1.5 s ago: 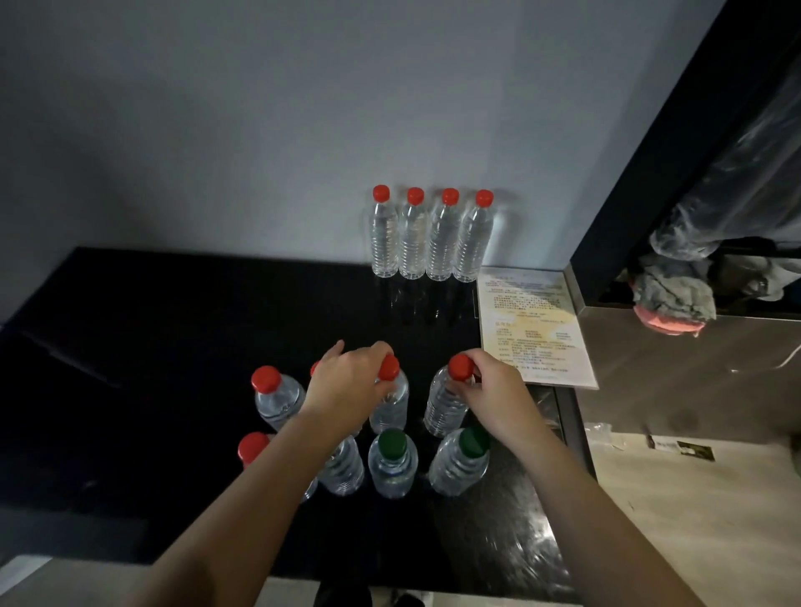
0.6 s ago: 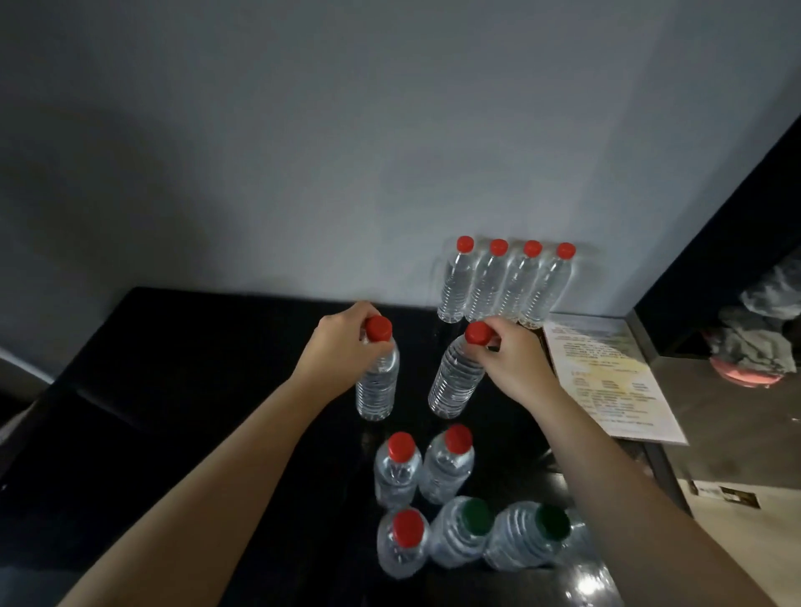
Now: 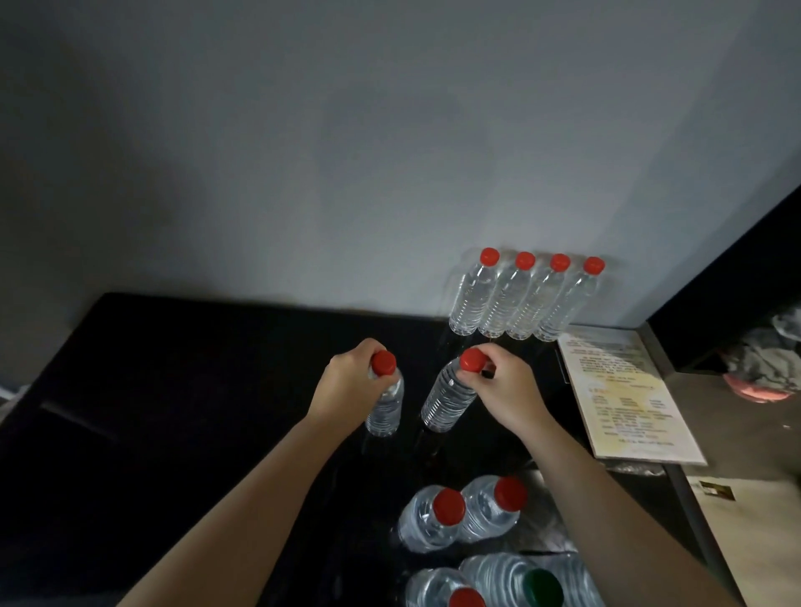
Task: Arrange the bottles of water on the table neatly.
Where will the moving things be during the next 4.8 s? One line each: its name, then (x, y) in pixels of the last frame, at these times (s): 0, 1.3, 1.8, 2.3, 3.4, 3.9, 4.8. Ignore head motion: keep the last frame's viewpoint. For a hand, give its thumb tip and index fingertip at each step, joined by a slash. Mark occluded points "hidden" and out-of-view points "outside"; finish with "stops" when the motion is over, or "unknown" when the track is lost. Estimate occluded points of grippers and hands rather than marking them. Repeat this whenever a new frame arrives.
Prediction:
red-capped water bottle: (386, 400) (385, 392) (398, 330) (415, 302) (415, 294) (411, 282) (411, 288)
red-capped water bottle: (449, 394) (449, 386) (454, 326) (451, 307) (450, 296) (444, 285) (443, 291)
left hand: (394, 373)/(388, 363) (397, 430)/(380, 397) (409, 369)/(393, 338) (425, 338)/(407, 313) (421, 332)/(404, 306) (416, 321)/(399, 294) (418, 367)/(395, 326)
right hand: (457, 375)/(462, 359) (431, 428)/(434, 407) (430, 361)/(439, 346) (428, 335)/(438, 327) (440, 338)/(450, 337) (440, 325)/(441, 329) (442, 361)/(456, 350)

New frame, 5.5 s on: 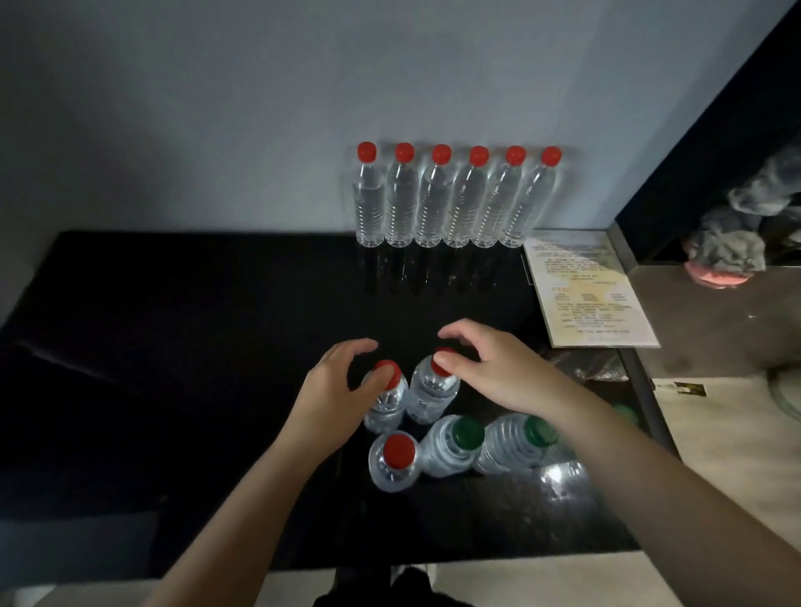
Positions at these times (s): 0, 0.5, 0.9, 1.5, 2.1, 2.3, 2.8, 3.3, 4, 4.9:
red-capped water bottle: (386, 400) (382, 387) (374, 385) (278, 298) (269, 272) (269, 268) (282, 280) (287, 241) (313, 213) (309, 197)
red-capped water bottle: (432, 390) (425, 384) (425, 382) (332, 292) (316, 274) (315, 274) (339, 281) (344, 242) (350, 212) (344, 196)
left hand: (389, 367)/(378, 337) (402, 391)/(389, 368) (381, 384)/(371, 361) (263, 268)/(255, 249) (254, 247)/(250, 229) (263, 263)/(251, 230) (282, 303)/(263, 279) (297, 271)/(284, 252) (317, 248)/(303, 225) (316, 236)/(302, 217)
right hand: (434, 352)/(433, 328) (432, 371)/(436, 350) (424, 369)/(431, 353) (309, 259)/(323, 249) (290, 245)/(306, 232) (289, 260)/(305, 236) (305, 308)/(327, 289) (316, 268)/(331, 249) (327, 244)/(349, 230) (338, 238)/(341, 242)

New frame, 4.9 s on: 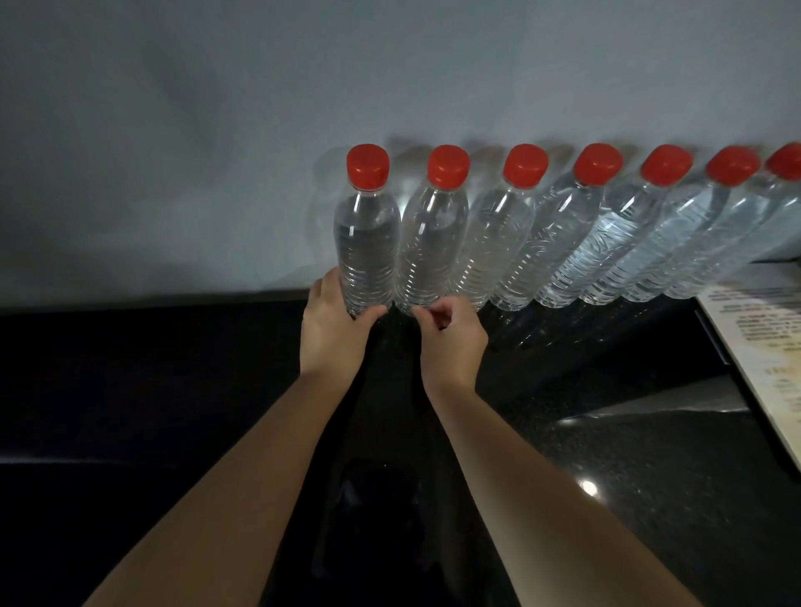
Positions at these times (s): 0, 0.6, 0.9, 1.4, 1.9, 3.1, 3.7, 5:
red-capped water bottle: outside outside outside outside outside (246, 569) (202, 389) (232, 333)
green-capped water bottle: outside outside outside outside outside (373, 538) (285, 391) (320, 319)
left hand: (381, 305)/(353, 272) (379, 313)/(325, 268) (379, 439)/(314, 377) unknown
right hand: (420, 307)/(426, 314) (422, 322)/(436, 313) (460, 437)/(462, 365) outside outside (350, 572)/(382, 506) (235, 366)/(269, 329) (284, 387)/(314, 346)

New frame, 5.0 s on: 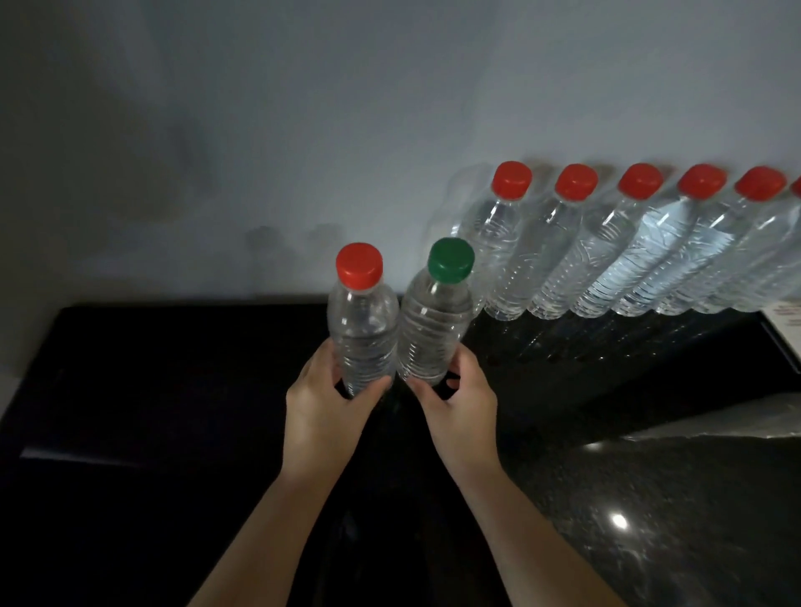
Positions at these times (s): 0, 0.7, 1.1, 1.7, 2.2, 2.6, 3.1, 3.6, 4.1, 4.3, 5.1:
red-capped water bottle: (363, 325) (367, 248) (368, 245) (370, 252) stops
green-capped water bottle: (434, 317) (427, 249) (428, 245) (427, 254) stops
left hand: (389, 381)/(363, 343) (386, 305)/(366, 273) (385, 306)/(357, 266) (390, 363)/(330, 309) outside/(608, 545) unknown
right hand: (405, 376)/(430, 341) (407, 311)/(429, 304) (414, 312)/(421, 318) (441, 362)/(460, 336) outside outside outside outside outside outside outside/(374, 584)

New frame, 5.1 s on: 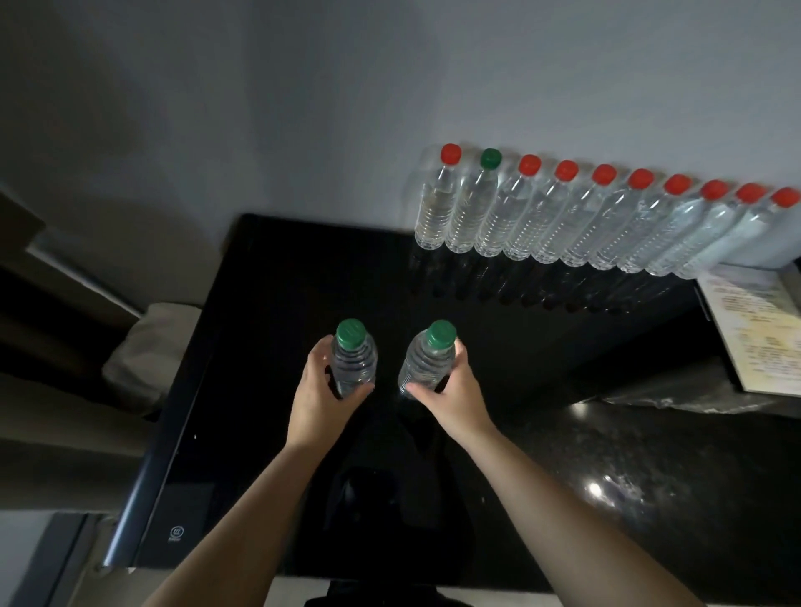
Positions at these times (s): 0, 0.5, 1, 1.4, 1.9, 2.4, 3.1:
green-capped water bottle: (353, 360) (353, 328) (355, 218) (362, 210) (368, 211) (370, 192) (371, 184)
green-capped water bottle: (427, 362) (425, 331) (416, 220) (413, 216) (411, 215) (409, 196) (408, 189)
left hand: (372, 388)/(333, 340) (369, 360)/(349, 329) (371, 254)/(350, 234) (377, 245)/(356, 225) (373, 253)/(358, 235) (374, 236)/(354, 224) (377, 229)/(350, 217)
right hand: (405, 387)/(436, 336) (399, 360)/(419, 334) (394, 251)/(414, 232) (392, 249)/(414, 230) (403, 261)/(413, 254) (402, 243)/(407, 247) (398, 235)/(405, 241)

